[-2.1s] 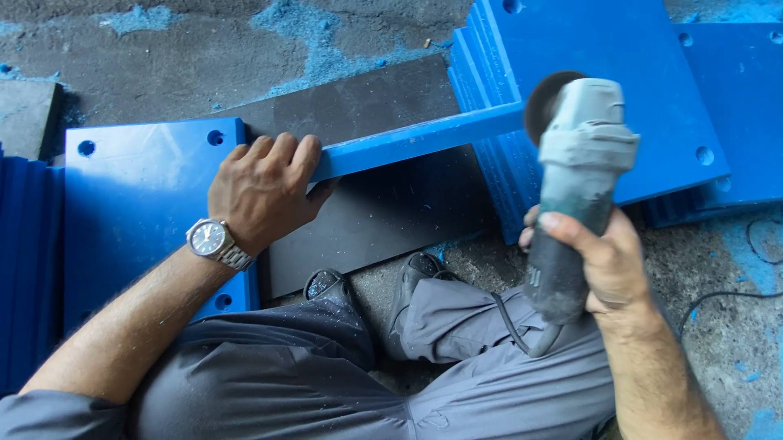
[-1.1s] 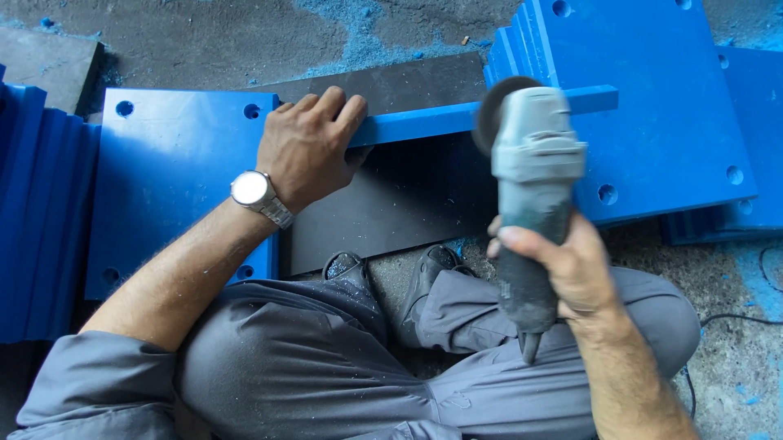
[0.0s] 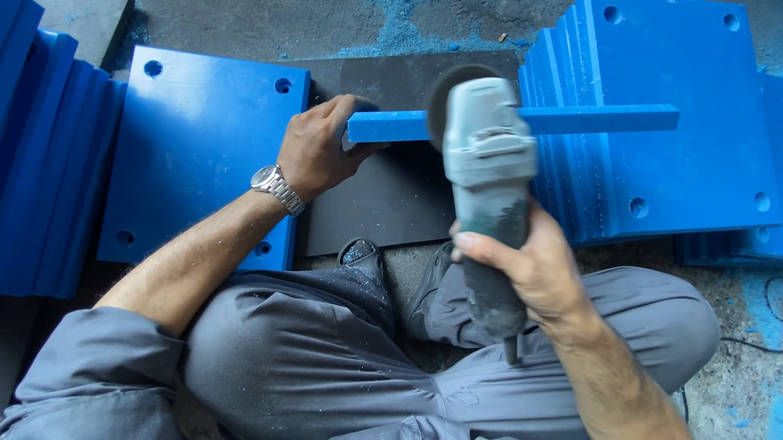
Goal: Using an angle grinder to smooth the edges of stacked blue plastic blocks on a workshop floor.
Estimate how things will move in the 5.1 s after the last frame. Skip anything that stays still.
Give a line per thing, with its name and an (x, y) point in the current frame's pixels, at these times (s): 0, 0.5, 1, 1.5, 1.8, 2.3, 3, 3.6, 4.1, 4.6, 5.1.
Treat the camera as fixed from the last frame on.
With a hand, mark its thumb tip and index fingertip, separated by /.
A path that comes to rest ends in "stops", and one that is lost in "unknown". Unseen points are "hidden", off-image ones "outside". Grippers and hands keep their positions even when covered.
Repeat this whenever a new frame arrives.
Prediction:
angle grinder: (491, 198) (434, 200) (421, 211) (445, 221) (493, 241) (415, 254) (726, 216) (720, 230) (714, 232) (709, 240) (699, 243)
blue square plastic block: (511, 121) (512, 124) (515, 125) (516, 126) (512, 124) (517, 126) (504, 124) (484, 76) (470, 42) (424, 48) (428, 48)
left hand: (378, 146)/(366, 109) (368, 150)/(360, 110) (370, 154)/(363, 110) (376, 149)/(368, 113) (373, 150)/(363, 114) (368, 159)/(364, 112) (375, 147)/(366, 112) (382, 77)/(366, 19) (548, 27)/outside (576, 45)/outside (523, 24)/outside
right hand: (464, 245)/(470, 213) (415, 250)/(428, 209) (406, 259)/(417, 217) (422, 263)/(433, 226) (460, 284)/(463, 253) (424, 276)/(404, 253) (747, 217)/(678, 210) (754, 239)/(685, 215) (745, 237)/(683, 209) (739, 248)/(670, 225) (727, 255)/(661, 230)

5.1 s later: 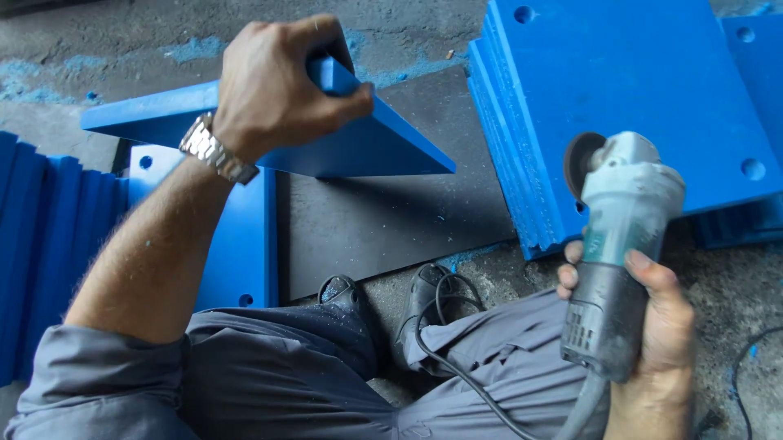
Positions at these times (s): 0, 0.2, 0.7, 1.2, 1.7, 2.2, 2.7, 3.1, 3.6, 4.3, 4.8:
angle grinder: (620, 244) (619, 243) (637, 237) (603, 240) (600, 237) (602, 243) (601, 243) (557, 231) (520, 225) (486, 240) (539, 214)
blue square plastic block: (288, 132) (295, 110) (324, 172) (322, 185) (318, 175) (337, 158) (387, 155) (396, 171) (385, 179) (386, 180) (378, 178)
left hand: (366, 87)/(334, 47) (333, 42)/(300, 27) (143, 156)/(150, 161) (129, 186)/(150, 190) (357, 183)/(336, 137) (391, 155)/(364, 114) (410, 165)/(394, 126) (292, 222)/(255, 200) (285, 228)/(249, 206) stops
right hand: (639, 257)/(589, 235) (635, 255)/(584, 233) (650, 266)/(610, 239) (611, 269)/(583, 241) (611, 265)/(580, 242) (601, 268)/(572, 240) (595, 267)/(572, 236) (540, 251)/(536, 226) (500, 240)/(507, 214) (476, 259)/(482, 234) (526, 223)/(523, 213)

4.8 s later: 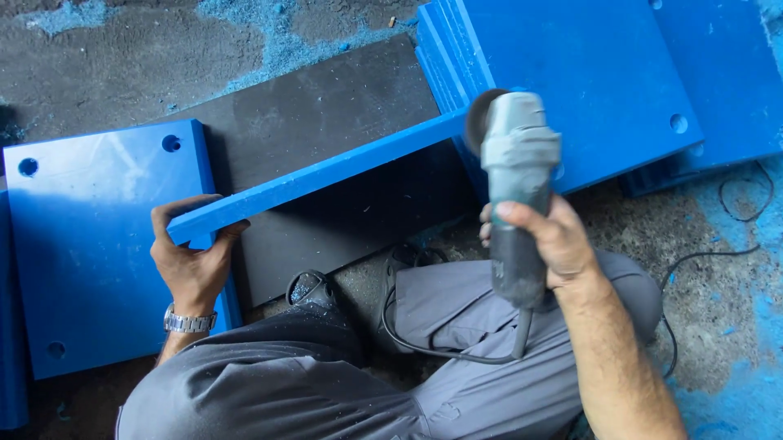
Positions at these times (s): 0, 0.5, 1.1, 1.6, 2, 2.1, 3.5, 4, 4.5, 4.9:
angle grinder: (519, 193) (543, 187) (499, 202) (457, 202) (336, 244) (313, 249) (311, 266) (261, 287) (505, 188) (385, 247)
blue square plastic block: (349, 164) (351, 161) (347, 155) (345, 154) (343, 158) (341, 159) (348, 156) (357, 152) (357, 151) (366, 151)
left hand: (244, 220)/(199, 202) (243, 219)/(196, 200) (243, 213)/(195, 196) (242, 212)/(193, 198) (240, 216)/(192, 200) (239, 216)/(192, 199) (240, 212)/(205, 196) (233, 218)/(207, 194) (247, 209)/(210, 194) (250, 214)/(218, 195)
right hand: (509, 203)/(501, 193) (533, 198)/(519, 188) (483, 215)/(480, 198) (432, 224)/(433, 210) (321, 275)/(335, 235) (301, 288)/(313, 246) (285, 299)/(300, 262) (241, 297)/(258, 275) (497, 185)/(476, 187) (385, 250)/(382, 234)

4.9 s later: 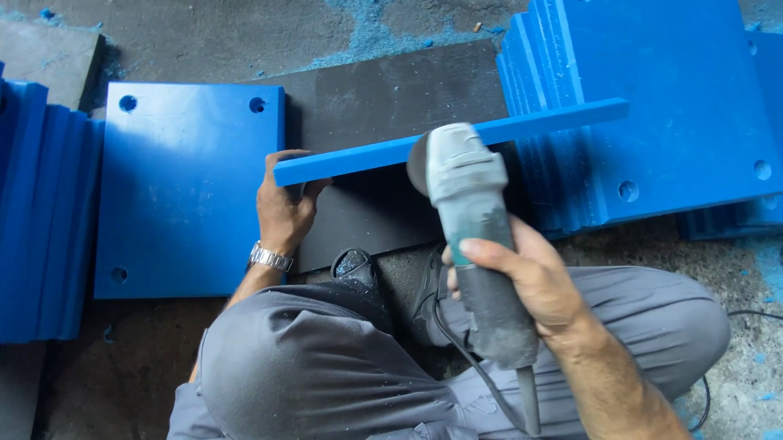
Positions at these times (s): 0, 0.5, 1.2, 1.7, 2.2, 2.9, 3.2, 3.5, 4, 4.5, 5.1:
angle grinder: (476, 235) (672, 181) (690, 201) (711, 210) (759, 196) (719, 197) (692, 197) (707, 199) (713, 187) (706, 179) (672, 191)
blue square plastic block: (453, 141) (454, 145) (453, 120) (426, 125) (443, 83) (420, 107) (427, 107) (423, 102) (420, 99) (429, 56) (461, 98)
left hand: (329, 181)/(304, 158) (333, 182)/(305, 156) (375, 142)/(372, 101) (568, 97)/(582, 68) (514, 27)/(482, 13) (324, 128)/(295, 95) (330, 110)/(301, 90) (314, 95)/(284, 56) (454, 113)/(457, 52) (491, 39)/outside (390, 127)/(388, 82)
right hand: (483, 236)/(469, 222) (677, 173)/(633, 177) (709, 196)/(652, 190) (737, 207)/(675, 191) (780, 213)/(723, 192) (738, 232)/(689, 200) (706, 217)/(658, 188) (715, 219)/(667, 191) (730, 200)/(680, 181) (715, 198)/(664, 178) (662, 216)/(637, 183)

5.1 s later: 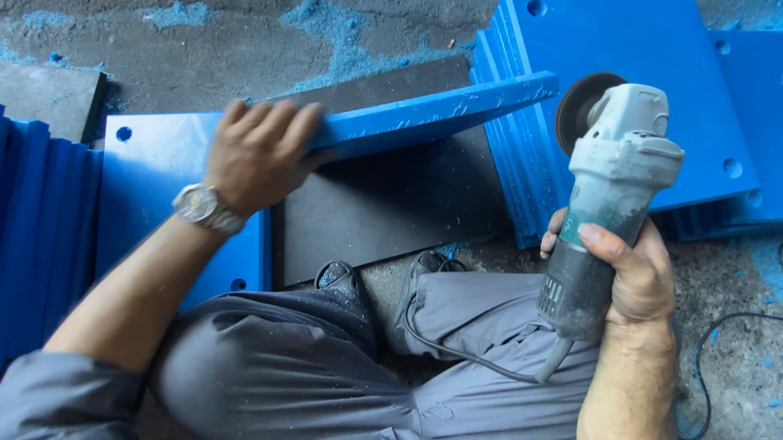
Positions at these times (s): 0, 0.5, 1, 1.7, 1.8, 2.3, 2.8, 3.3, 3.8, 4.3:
angle grinder: (604, 205) (599, 211) (589, 212) (575, 214) (553, 219) (565, 219) (614, 210) (587, 213) (554, 217) (509, 220)
blue square plastic block: (398, 122) (383, 153) (388, 153) (393, 155) (394, 155) (395, 154) (393, 155) (395, 151) (392, 146) (385, 149)
left hand: (331, 155)/(320, 113) (290, 190)/(245, 152) (293, 190)/(251, 155) (295, 194)/(254, 159) (296, 194)/(256, 157) (299, 192)/(258, 155) (298, 191)/(257, 154) (297, 189)/(255, 149) (298, 187)/(246, 145) (298, 191)/(265, 162)
right hand: (591, 233)/(576, 197) (580, 233)/(571, 199) (569, 234)/(565, 198) (557, 230)/(552, 204) (539, 239)/(537, 207) (552, 238)/(546, 206) (605, 225)/(588, 193) (570, 232)/(560, 200) (541, 238)/(534, 205) (489, 242)/(495, 208)

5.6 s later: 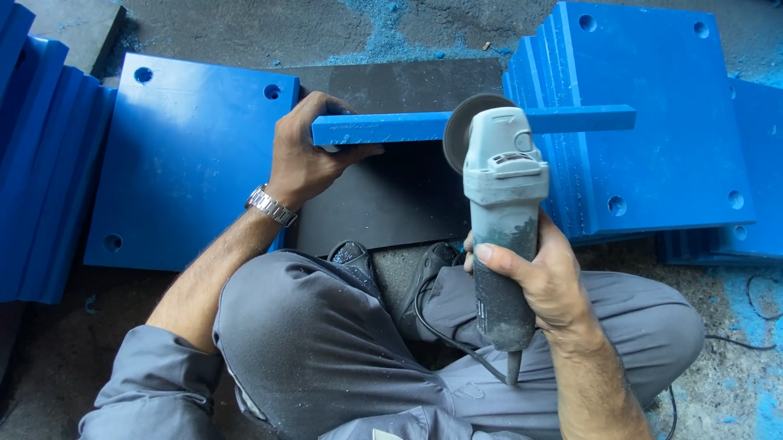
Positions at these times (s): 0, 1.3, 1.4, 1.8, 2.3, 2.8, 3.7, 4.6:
angle grinder: (504, 220) (500, 228) (520, 227) (418, 228) (401, 231) (402, 229) (472, 242) (700, 232)
blue square plastic block: (475, 125) (480, 128) (479, 128) (480, 133) (478, 132) (478, 136) (488, 134) (490, 95)
left hand: (376, 153)/(348, 118) (379, 153)/(356, 120) (380, 154)/(357, 120) (373, 153)/(354, 121) (373, 156)/(353, 121) (373, 157)/(354, 121) (376, 161)/(363, 123) (393, 98)/(378, 46)
right hand: (489, 250)/(494, 212) (488, 237)/(480, 217) (511, 229)/(500, 212) (404, 243)/(414, 214) (389, 248)/(403, 216) (389, 240)/(404, 213) (473, 245)/(452, 228) (732, 232)/(672, 222)

